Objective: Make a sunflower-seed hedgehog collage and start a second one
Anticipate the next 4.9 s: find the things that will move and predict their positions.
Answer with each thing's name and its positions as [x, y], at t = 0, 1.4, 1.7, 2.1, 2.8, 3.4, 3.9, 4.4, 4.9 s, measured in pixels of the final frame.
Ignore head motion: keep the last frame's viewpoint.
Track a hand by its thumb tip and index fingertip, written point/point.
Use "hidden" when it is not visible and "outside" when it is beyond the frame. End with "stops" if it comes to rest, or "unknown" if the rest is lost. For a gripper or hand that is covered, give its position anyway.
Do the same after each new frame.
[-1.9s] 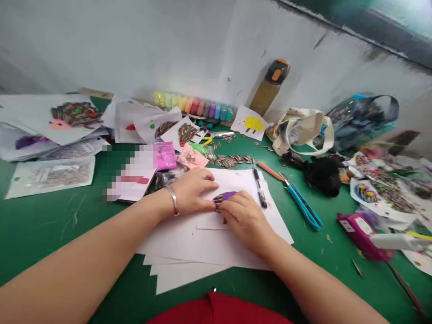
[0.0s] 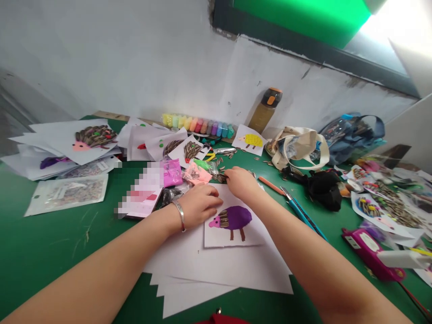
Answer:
pinch of striped sunflower seeds: [225, 174] [244, 202] [245, 202] [244, 203] [234, 209] [231, 209] stops
left hand: [216, 209]/[223, 207] [213, 189]/[213, 179] [216, 186]/[218, 181] [204, 182]/[202, 172] [230, 220]/[231, 207] [226, 218]/[224, 215] [225, 216]/[225, 215] stops
right hand: [230, 178]/[224, 179] [249, 201]/[242, 200] [250, 200]/[243, 199] [248, 202]/[242, 202] [244, 207]/[236, 207] [239, 206]/[234, 208] [237, 207]/[233, 210] [233, 208]/[229, 211] [237, 208]/[234, 214]

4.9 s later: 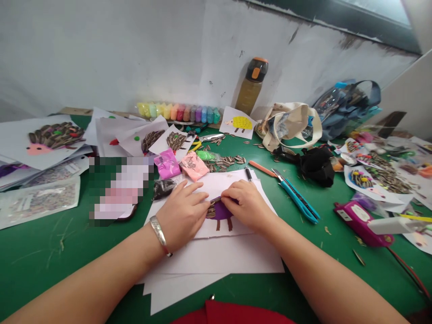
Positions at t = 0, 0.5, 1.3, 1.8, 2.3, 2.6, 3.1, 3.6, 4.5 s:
pinch of striped sunflower seeds: hidden hidden [218, 163] [217, 202] [215, 204] stops
left hand: [206, 208]/[211, 208] [205, 205]/[210, 204] [200, 197]/[203, 199] [205, 203]/[210, 204] [207, 204]/[209, 207] stops
right hand: [224, 197]/[222, 203] [231, 188]/[227, 194] [226, 167]/[222, 168] [225, 203]/[219, 204] [220, 203]/[217, 206] [220, 204]/[219, 210] [222, 203]/[223, 213] [222, 206]/[224, 213] [222, 203]/[227, 213]

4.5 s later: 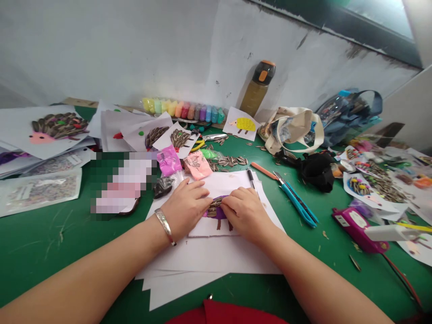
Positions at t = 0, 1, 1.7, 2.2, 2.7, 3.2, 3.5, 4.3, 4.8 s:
pinch of striped sunflower seeds: hidden hidden hidden hidden [225, 169] [231, 164] [224, 209] [221, 210] [220, 208]
right hand: [223, 203]/[228, 213] [224, 201]/[224, 209] [216, 202]/[216, 206] [214, 200]/[214, 207] [232, 170]/[228, 177] [234, 170]/[230, 175] [230, 209]/[223, 209] [226, 207]/[223, 210] [224, 205]/[224, 212]

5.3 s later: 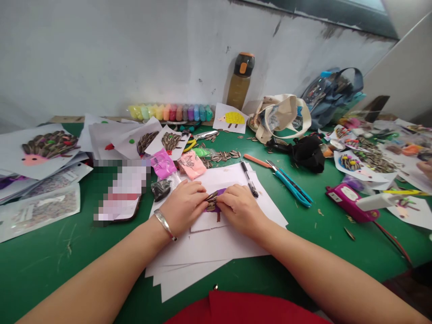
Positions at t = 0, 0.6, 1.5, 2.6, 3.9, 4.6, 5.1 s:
pinch of striped sunflower seeds: hidden hidden [213, 158] [218, 204] [215, 206] [218, 202] [214, 198]
left hand: [208, 200]/[209, 205] [208, 201]/[210, 205] [204, 199]/[209, 204] [206, 199]/[211, 203] [212, 213]/[211, 204] [210, 209]/[212, 203] [206, 208]/[203, 208]
right hand: [218, 201]/[219, 208] [223, 201]/[225, 208] [222, 159]/[218, 163] [222, 203]/[220, 208] [219, 206]/[221, 209] [223, 203]/[223, 208] [221, 200]/[213, 199]

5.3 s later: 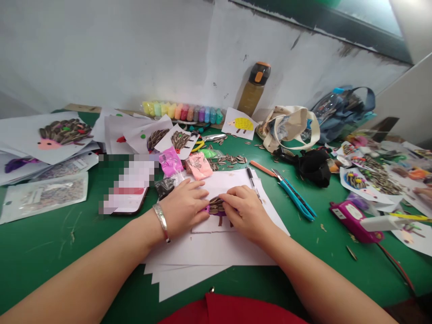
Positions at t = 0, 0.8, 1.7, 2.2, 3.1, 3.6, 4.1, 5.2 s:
pinch of striped sunflower seeds: hidden hidden [218, 160] [236, 210] [221, 212] stops
left hand: [210, 211]/[207, 211] [211, 218]/[209, 210] [211, 208]/[207, 205] [213, 223]/[215, 202] [215, 216]/[216, 200] stops
right hand: [225, 203]/[217, 200] [229, 201]/[221, 197] [225, 164]/[221, 167] [242, 208]/[237, 207] [226, 213]/[224, 214] [226, 212]/[226, 216] [225, 212]/[225, 217] [228, 216]/[229, 221]

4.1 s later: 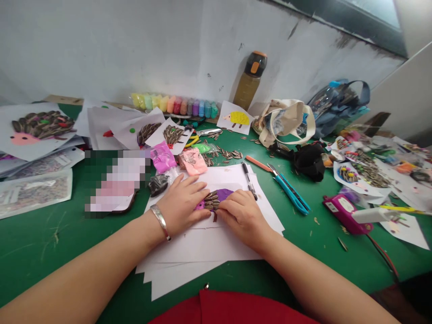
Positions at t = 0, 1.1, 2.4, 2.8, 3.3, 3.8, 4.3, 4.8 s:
pinch of striped sunflower seeds: [216, 209] [217, 209] [218, 207] [220, 202] [219, 198] [216, 196] [212, 197] [213, 198]
left hand: [210, 211]/[211, 196] [210, 211]/[211, 197] [210, 207]/[210, 198] [210, 210]/[210, 193] [211, 210]/[210, 191] [203, 203]/[202, 197] [205, 214]/[202, 207] [206, 216]/[202, 207]
right hand: [219, 209]/[219, 213] [223, 212]/[224, 217] [224, 208]/[223, 211] [225, 204]/[219, 197] [226, 202]/[218, 198] [224, 200]/[214, 198] [221, 202]/[210, 201] [225, 204]/[211, 199]

